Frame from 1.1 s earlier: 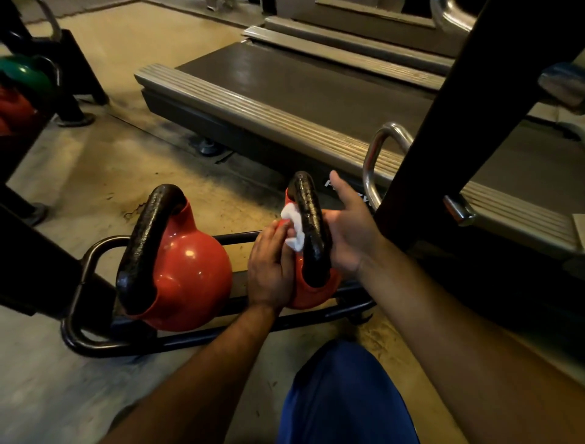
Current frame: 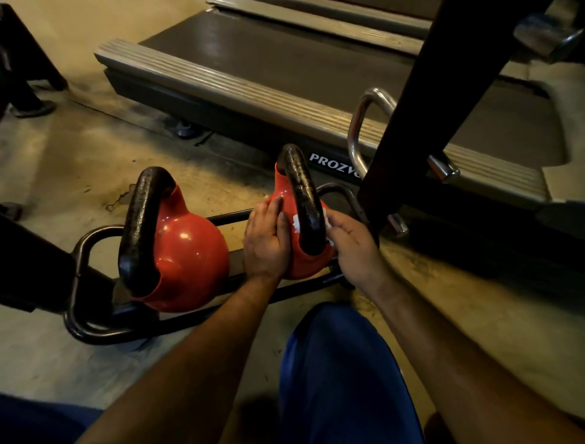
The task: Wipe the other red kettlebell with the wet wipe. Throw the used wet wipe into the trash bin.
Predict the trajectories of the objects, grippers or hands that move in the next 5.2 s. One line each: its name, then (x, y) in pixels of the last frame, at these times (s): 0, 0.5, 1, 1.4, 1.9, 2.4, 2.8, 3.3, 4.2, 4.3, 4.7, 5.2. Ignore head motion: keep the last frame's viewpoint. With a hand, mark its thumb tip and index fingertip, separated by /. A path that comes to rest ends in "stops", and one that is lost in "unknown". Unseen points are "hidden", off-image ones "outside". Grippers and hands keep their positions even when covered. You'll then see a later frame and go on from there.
white wet wipe: (322, 222) (324, 237) outside outside outside outside hidden hidden hidden hidden hidden hidden
left hand: (283, 212)/(276, 197) (286, 224)/(287, 211) (492, 417)/(453, 395) outside outside unknown
right hand: (321, 222)/(301, 211) (333, 223)/(331, 219) outside outside outside unknown

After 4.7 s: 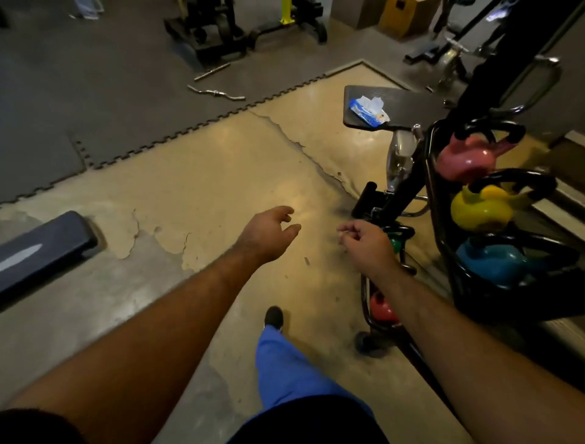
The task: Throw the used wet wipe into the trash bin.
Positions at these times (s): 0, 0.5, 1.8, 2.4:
left hand: (298, 223)/(290, 208) (305, 90)/(301, 89) (373, 98)/(373, 98) (363, 110)/(369, 111)
right hand: (341, 235)/(335, 233) (334, 104)/(331, 105) (379, 112)/(378, 119) (369, 115)/(377, 117)

